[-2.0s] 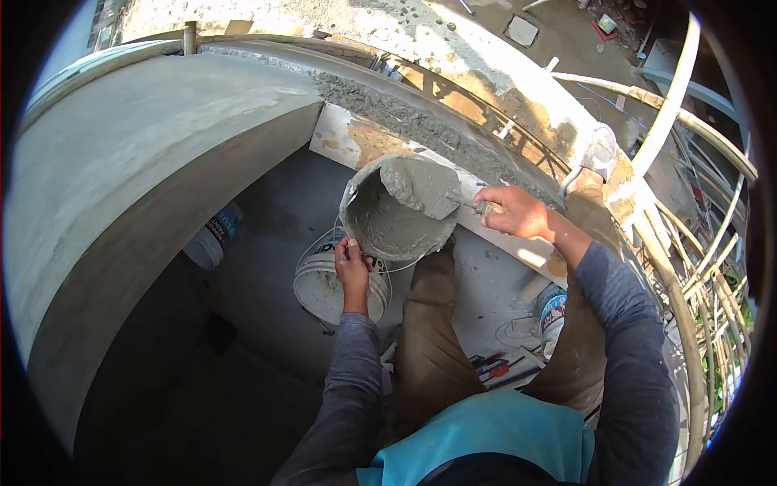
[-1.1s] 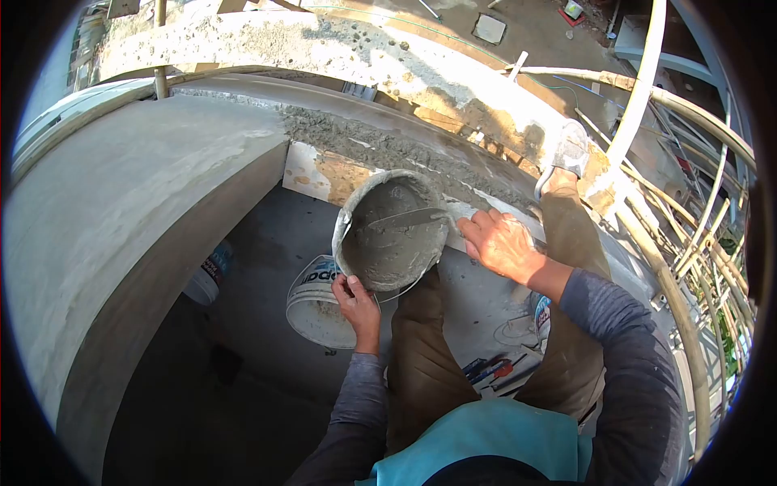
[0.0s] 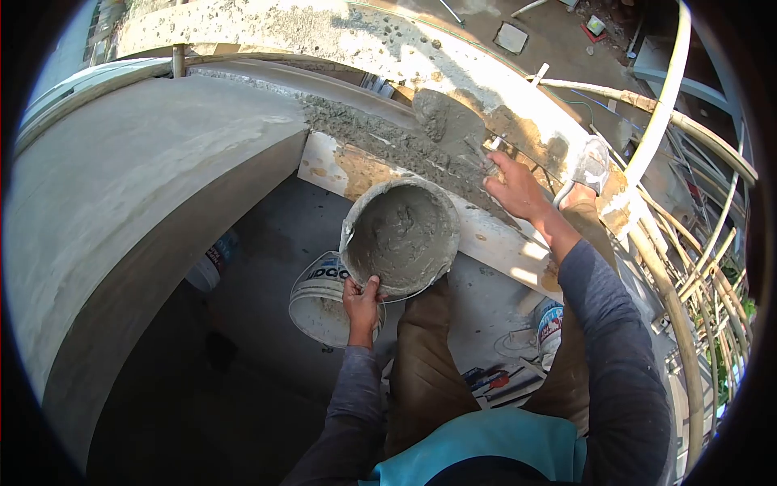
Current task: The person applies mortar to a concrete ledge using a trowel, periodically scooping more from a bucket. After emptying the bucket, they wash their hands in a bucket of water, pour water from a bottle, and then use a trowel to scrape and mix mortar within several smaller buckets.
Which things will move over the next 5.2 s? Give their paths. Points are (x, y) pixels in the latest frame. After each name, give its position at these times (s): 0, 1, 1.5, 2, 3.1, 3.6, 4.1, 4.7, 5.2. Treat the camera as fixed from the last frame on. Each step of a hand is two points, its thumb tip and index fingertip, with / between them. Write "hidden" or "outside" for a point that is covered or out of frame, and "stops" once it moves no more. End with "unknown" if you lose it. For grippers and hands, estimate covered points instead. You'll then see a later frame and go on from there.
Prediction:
grey mortar bucket with wire handle: (399, 237) (398, 250) (404, 239) (390, 240) (386, 245) stops
wooden-handled steel trowel: (465, 136) (445, 234) (427, 248) (420, 231) (411, 121) (409, 125) (403, 116) (434, 138) (423, 108)
left hand: (374, 273)/(366, 273) (371, 291)/(360, 300) (388, 276)/(377, 284) (363, 275)/(354, 279) (360, 284)/(353, 287) stops
right hand: (489, 177)/(489, 152) (486, 252)/(480, 236) (461, 253)/(459, 239) (463, 244)/(451, 225) (432, 144)/(435, 132) (435, 137)/(432, 131) (420, 134)/(422, 127) (449, 160)/(449, 150) (437, 146)/(442, 129)

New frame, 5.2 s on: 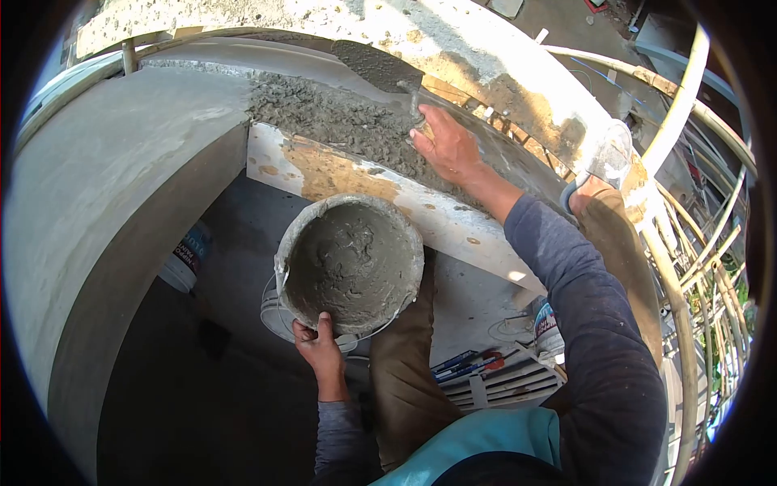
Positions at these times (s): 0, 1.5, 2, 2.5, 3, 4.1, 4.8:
grey mortar bucket with wire handle: (350, 265) (280, 485) outside outside outside (464, 302) (488, 304)
wooden-handled steel trowel: (395, 79) outside outside outside outside (600, 256) (615, 248)
left hand: (324, 312)/(317, 312) (267, 475)/(255, 468) outside outside outside (418, 343)/(408, 347) (451, 341)/(441, 340)
right hand: (415, 131)/(422, 107) outside outside outside outside (600, 293)/(604, 273) (605, 288)/(614, 271)

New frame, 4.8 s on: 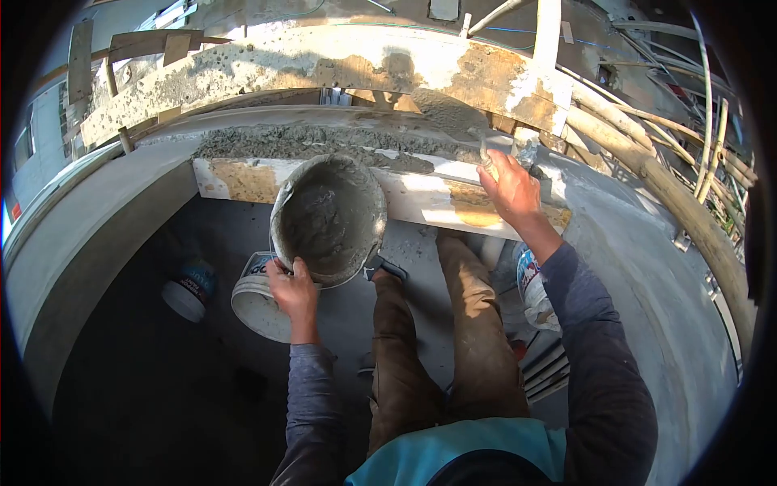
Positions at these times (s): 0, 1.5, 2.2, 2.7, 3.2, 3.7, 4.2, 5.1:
wooden-handled steel trowel: (464, 123) (424, 154) (491, 141) (343, 214) (352, 236) (359, 187) (355, 236) (545, 146)
left hand: (296, 255)/(289, 256) (301, 268)/(294, 268) (308, 264)/(299, 267) (302, 263)/(292, 266) (309, 264)/(299, 263) (324, 262)/(314, 265) (313, 264)/(304, 265) (308, 259)/(301, 262)
right hand: (483, 170)/(490, 150) (462, 184)/(459, 163) (509, 185)/(517, 164) (378, 230)/(374, 222) (387, 238)/(377, 232) (388, 209)/(385, 196) (393, 242)/(386, 230) (545, 160)/(553, 142)

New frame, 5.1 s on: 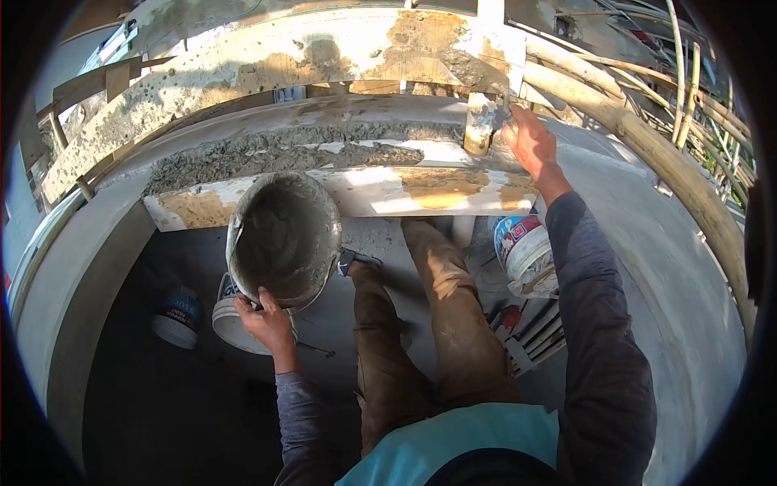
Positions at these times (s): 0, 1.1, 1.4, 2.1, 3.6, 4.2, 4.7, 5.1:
grey mortar bucket with wire handle: (284, 239) (283, 247) (272, 250) (282, 242) (268, 257) stops
wooden-handled steel trowel: (500, 113) (304, 245) (302, 256) (544, 93) (276, 222) (261, 242) (278, 259) (286, 241)
left hand: (260, 286)/(255, 290) (280, 285)/(264, 282) (255, 289)/(247, 294) (255, 284)/(245, 287) (252, 288)/(242, 287) (239, 284)/(227, 281) (242, 279)/(230, 274) (247, 280)/(233, 274)
right hand: (502, 128)/(509, 106) (343, 266)/(340, 260) (344, 262)/(332, 248) (551, 141)/(558, 118) (316, 248)/(312, 237) (304, 259)/(297, 247) (319, 262)/(315, 252) (325, 245)/(323, 237)

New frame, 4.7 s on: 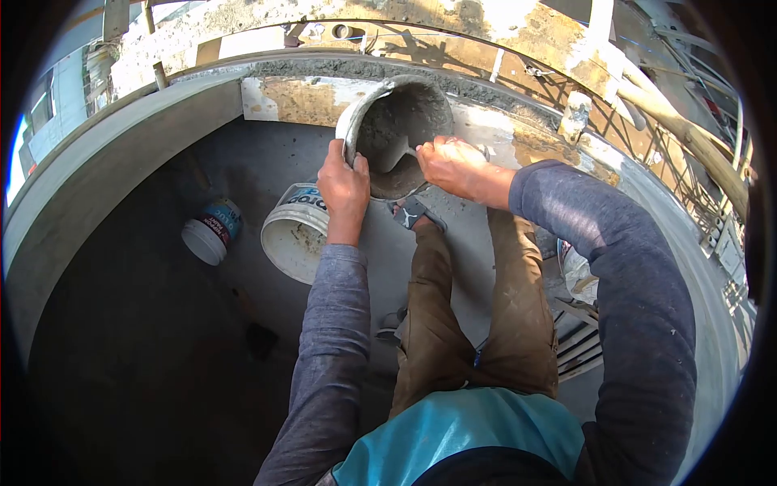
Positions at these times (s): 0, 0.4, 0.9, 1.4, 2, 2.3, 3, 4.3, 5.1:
grey mortar bucket with wire handle: (395, 136) (396, 134) (397, 140) (404, 134) (411, 131) (414, 131) (395, 132) (388, 130) (385, 130)
wooden-handled steel trowel: (398, 149) (414, 134) (411, 151) (422, 150) (587, 84) (613, 93) (565, 62) (486, 101) (515, 101)
left hand: (359, 151)/(347, 143) (367, 151)/(352, 143) (377, 162)/(364, 157) (365, 152)/(352, 156) (371, 147)/(359, 149) (375, 144)/(362, 150) (352, 154)/(343, 161) (346, 155)/(341, 162) (344, 152)/(336, 160)
right hand: (439, 164)/(439, 154) (452, 149)/(452, 142) (456, 165)/(447, 157) (471, 169)/(455, 155) (606, 128)/(599, 111) (635, 138)/(628, 117) (586, 101)/(576, 87) (509, 104)/(510, 104) (549, 113)/(544, 102)

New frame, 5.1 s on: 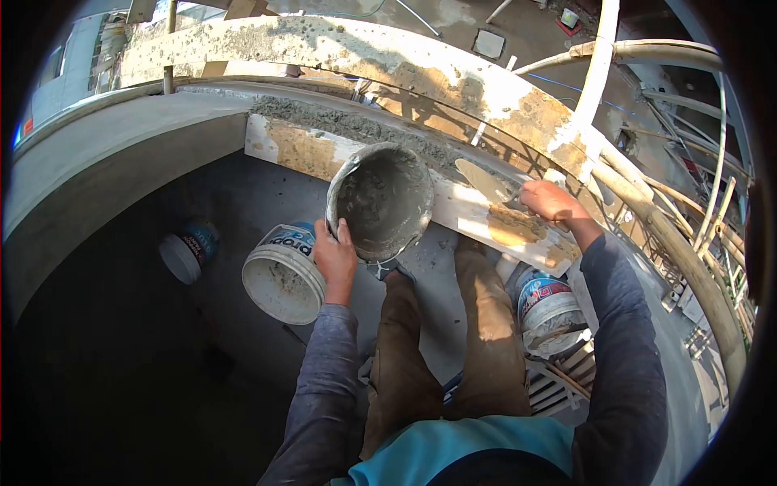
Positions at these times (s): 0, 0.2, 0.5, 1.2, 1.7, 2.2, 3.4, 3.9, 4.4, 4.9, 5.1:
grey mortar bucket with wire handle: (380, 202) (378, 205) (357, 251) (248, 449) outside outside outside outside (275, 302) (399, 187) (406, 178)
wooden-handled steel trowel: (495, 187) (501, 201) (412, 246) (317, 432) outside outside outside outside (481, 330) (537, 172) (550, 170)
left hand: (342, 217)/(333, 221) (342, 220)/(330, 223) (315, 272)/(302, 271) (222, 444)/(209, 431) outside/(209, 474) outside/(218, 475) outside (200, 479)/(199, 464) (239, 330)/(233, 326) (357, 192)/(345, 187) (368, 180)/(353, 178)
right hand: (523, 202)/(521, 189) (519, 240)/(523, 225) (436, 295)/(444, 273) (347, 449)/(358, 438) outside/(326, 484) outside outside outside (492, 385)/(498, 352) (551, 210)/(552, 192) (559, 203)/(558, 191)

